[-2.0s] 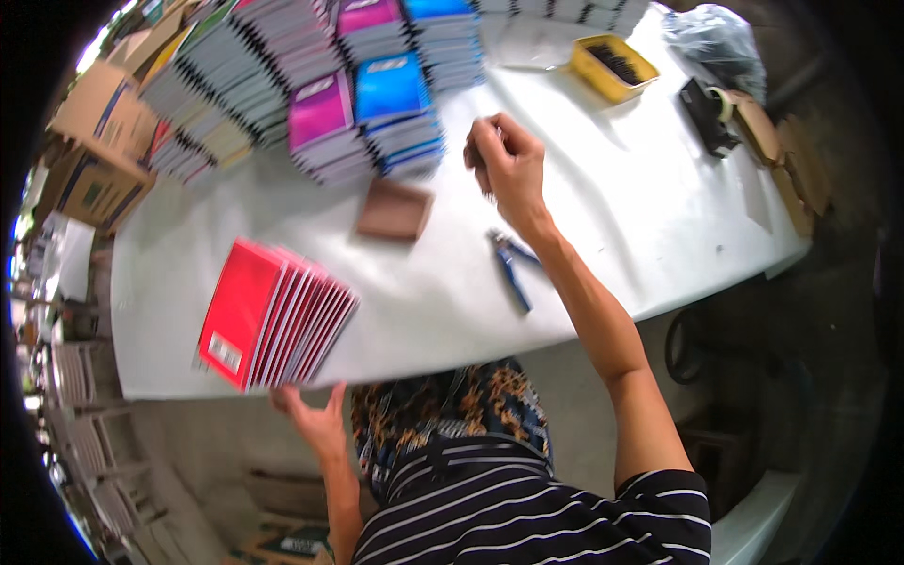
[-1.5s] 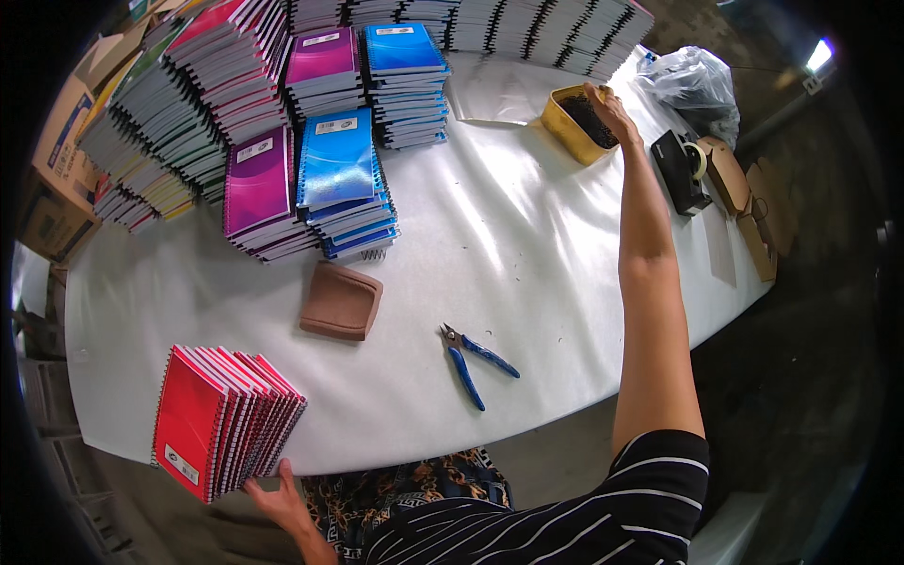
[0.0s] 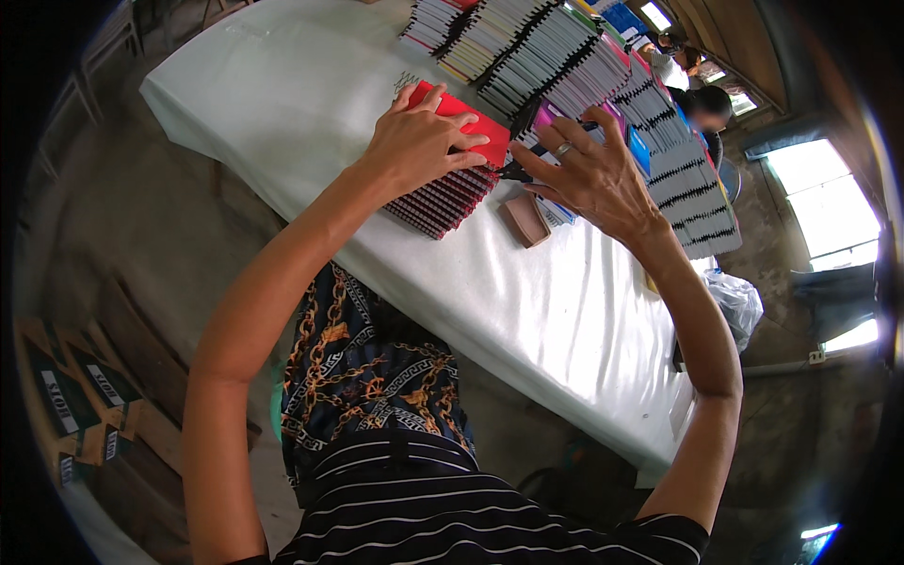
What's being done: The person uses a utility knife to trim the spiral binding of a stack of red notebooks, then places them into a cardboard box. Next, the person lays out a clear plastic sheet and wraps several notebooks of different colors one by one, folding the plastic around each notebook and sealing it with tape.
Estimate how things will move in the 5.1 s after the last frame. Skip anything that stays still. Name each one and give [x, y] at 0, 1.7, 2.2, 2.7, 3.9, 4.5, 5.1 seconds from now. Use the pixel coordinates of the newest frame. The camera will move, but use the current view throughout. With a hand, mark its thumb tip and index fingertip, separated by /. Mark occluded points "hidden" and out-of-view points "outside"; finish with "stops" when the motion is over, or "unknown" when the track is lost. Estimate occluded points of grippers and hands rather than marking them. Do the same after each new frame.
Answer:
blue-handled cutting pliers: [525, 172] [514, 183] [499, 199] [489, 202] [480, 216] [472, 219] [464, 224]
left hand: [482, 164]/[474, 140] [468, 186]/[488, 138] [456, 187]/[484, 138] [453, 187]/[485, 135] [447, 201]/[506, 142] [444, 195]/[501, 155] [440, 198]/[494, 162]
right hand: [537, 179]/[525, 151] [536, 193]/[528, 175] [534, 219]/[532, 213] [520, 227]/[513, 213] [513, 236]/[508, 227] [506, 228]/[503, 221] [494, 238]/[494, 232]

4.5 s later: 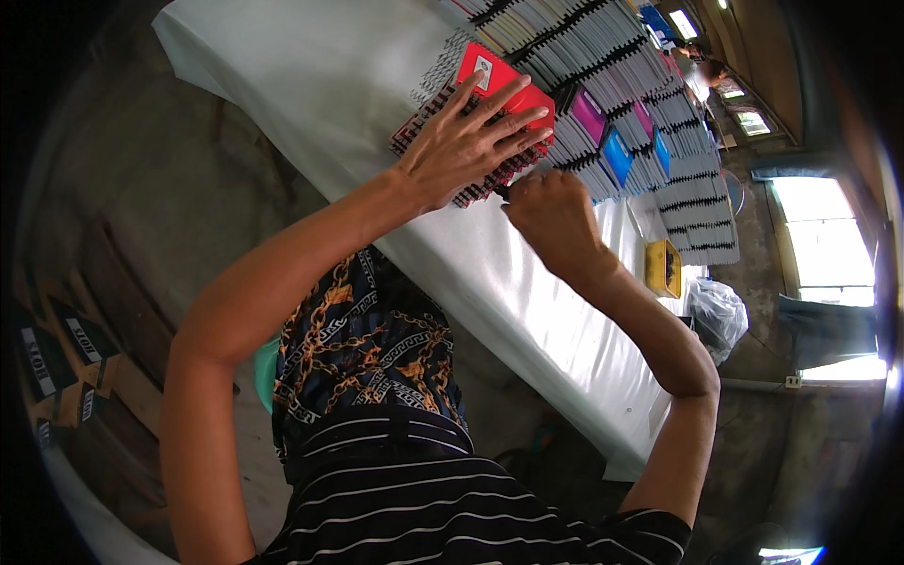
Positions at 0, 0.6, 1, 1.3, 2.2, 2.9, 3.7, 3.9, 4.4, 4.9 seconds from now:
stack of red spiral notebooks: [483, 124] [483, 124] [483, 124] [483, 124] [483, 124] [483, 124] [483, 124] [483, 124] [471, 109] [468, 159]
blue-handled cutting pliers: [508, 195] [498, 198] [503, 203] [501, 204] [493, 206] [484, 207] [520, 254] [527, 264] [530, 288] [530, 288]
left hand: [479, 164]/[550, 135] [474, 167]/[542, 142] [474, 172]/[543, 151] [470, 176]/[538, 150] [471, 183]/[522, 154] [465, 195]/[513, 148] [461, 192]/[494, 134] [455, 202]/[412, 132] [413, 159]/[385, 146] [448, 105]/[421, 134]
right hand: [539, 210]/[537, 202] [524, 217]/[526, 211] [524, 206]/[518, 199] [529, 219]/[524, 208] [507, 206]/[508, 193] [502, 210]/[496, 197] [500, 233]/[501, 224] [524, 272]/[537, 262] [507, 140]/[488, 152] [474, 206]/[465, 197]

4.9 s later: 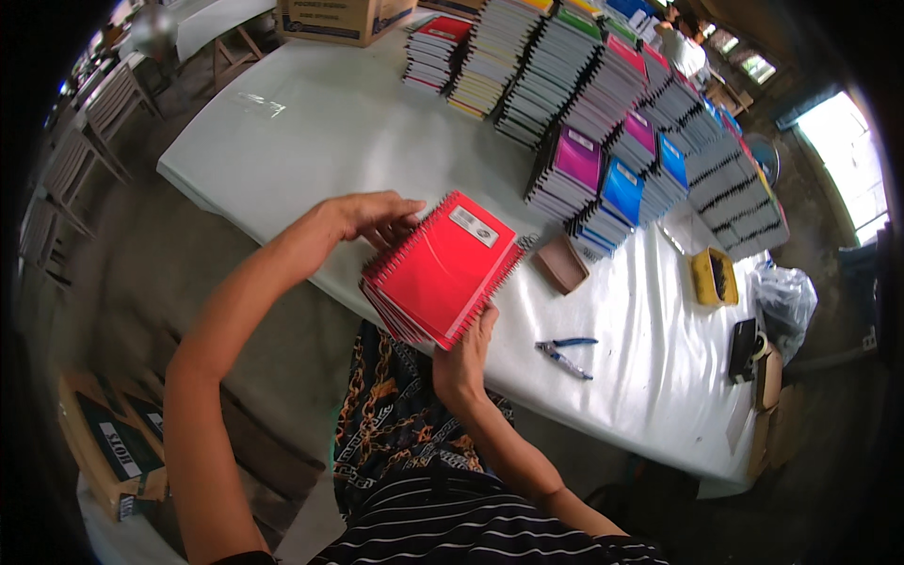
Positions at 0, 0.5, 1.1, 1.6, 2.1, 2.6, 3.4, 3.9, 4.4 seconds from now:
stack of red spiral notebooks: [441, 271] [446, 248] [477, 272] stops
blue-handled cutting pliers: [566, 353] [566, 353] [557, 347] [546, 337] [568, 336] [568, 336] [556, 335] [487, 315] [485, 292]
left hand: [426, 208]/[420, 235] [395, 182]/[399, 215] [474, 267]/[492, 193] [412, 321]/[455, 295] [444, 329]/[498, 312] [412, 315]/[444, 287] [479, 256]/[462, 198] [490, 240]/[505, 214] [472, 231]/[513, 217]
right hand: [474, 299]/[473, 285] [368, 320]/[384, 256] [558, 363]/[563, 335] [542, 355]/[555, 321] [523, 318]/[522, 268] [487, 264]/[464, 241] [553, 343]/[563, 316] [514, 276]/[441, 306] [496, 264]/[457, 306]

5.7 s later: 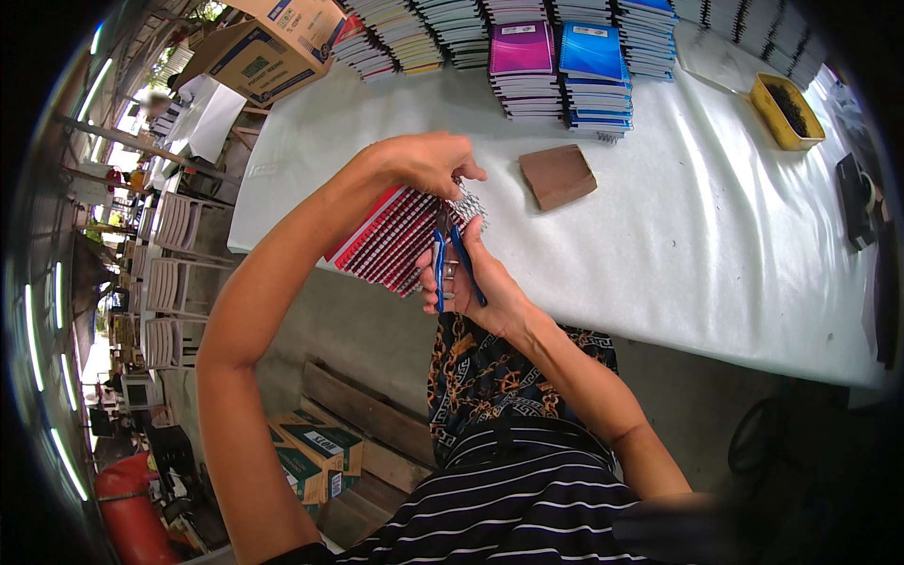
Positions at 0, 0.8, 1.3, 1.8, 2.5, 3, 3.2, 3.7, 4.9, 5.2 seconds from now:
blue-handled cutting pliers: [452, 256] [453, 259] [457, 264] [464, 265] [468, 256] [468, 266] [467, 269] [475, 271] stops
left hand: [453, 194]/[479, 174] [452, 203]/[474, 181] [456, 205]/[480, 184] [457, 204]/[478, 188] [460, 211]/[480, 195] [462, 205]/[473, 199] [461, 207]/[473, 199] [467, 214]/[479, 205] [472, 214]/[481, 207] [476, 218]/[485, 210]
right hand: [478, 214]/[423, 266] [479, 217]/[429, 268] [482, 226]/[432, 275] [488, 226]/[441, 275] [491, 224]/[453, 271] [493, 229]/[445, 276] [491, 231]/[447, 277] [498, 235]/[449, 278] [497, 235]/[451, 278] [496, 238]/[461, 282]

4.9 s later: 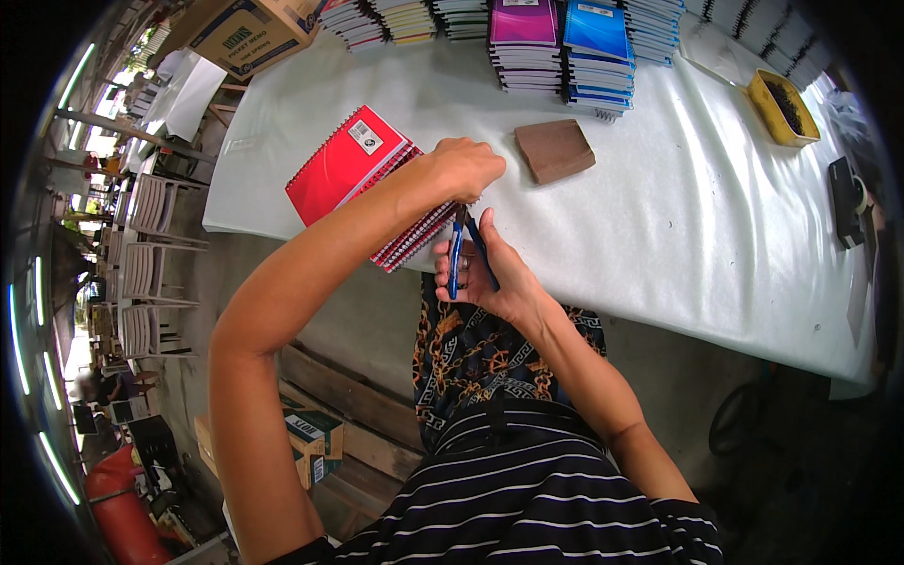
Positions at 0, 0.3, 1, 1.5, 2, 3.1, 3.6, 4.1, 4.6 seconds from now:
blue-handled cutting pliers: [466, 247] [467, 240] [468, 254] [593, 227] [616, 227] [616, 227] [605, 219] [611, 228] [611, 228]
left hand: [462, 187]/[472, 179] [466, 191]/[475, 183] [468, 185]/[475, 181] [482, 193]/[490, 189] [428, 158]/[439, 92] [402, 278]/[365, 262] [391, 223]/[331, 203] [389, 221]/[333, 207] [378, 232]/[335, 214]
right hand: [488, 208]/[440, 253] [487, 212]/[451, 257] [488, 218]/[444, 256] [588, 202]/[582, 245] [468, 234]/[467, 189] [777, 81]/[792, 77] [628, 227]/[619, 201] [629, 139]/[621, 124] [770, 82]/[773, 78]

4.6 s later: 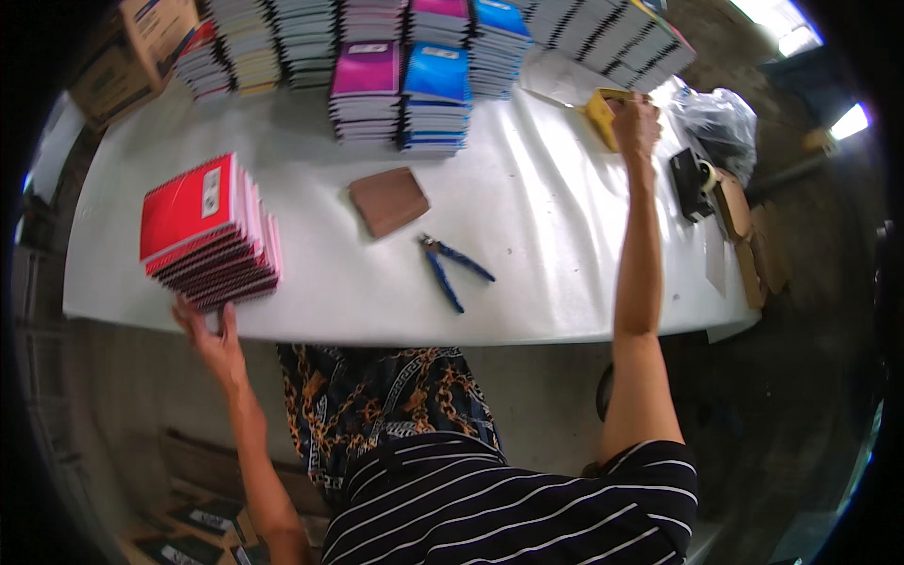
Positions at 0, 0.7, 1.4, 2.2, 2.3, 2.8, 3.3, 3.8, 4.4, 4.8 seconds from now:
blue-handled cutting pliers: [449, 267] [402, 267] [282, 277] [287, 265] [291, 266] [289, 267] [289, 258] [277, 256] [281, 266] [295, 242]
left hand: [227, 304]/[185, 290] [272, 277]/[189, 286] [279, 265]/[194, 278] [279, 263]/[191, 277] [280, 262]/[192, 276] [272, 265]/[190, 278] [274, 262]/[189, 273] [268, 261]/[186, 270] [265, 262]/[184, 269] [266, 253]/[183, 260]
right hand: [608, 100]/[612, 96] [430, 284]/[405, 252] [306, 256]/[277, 261] [314, 246]/[280, 248] [315, 243]/[282, 250] [319, 262]/[299, 249] [312, 241]/[290, 239] [307, 234]/[267, 244] [309, 256]/[275, 245] [324, 234]/[300, 224]

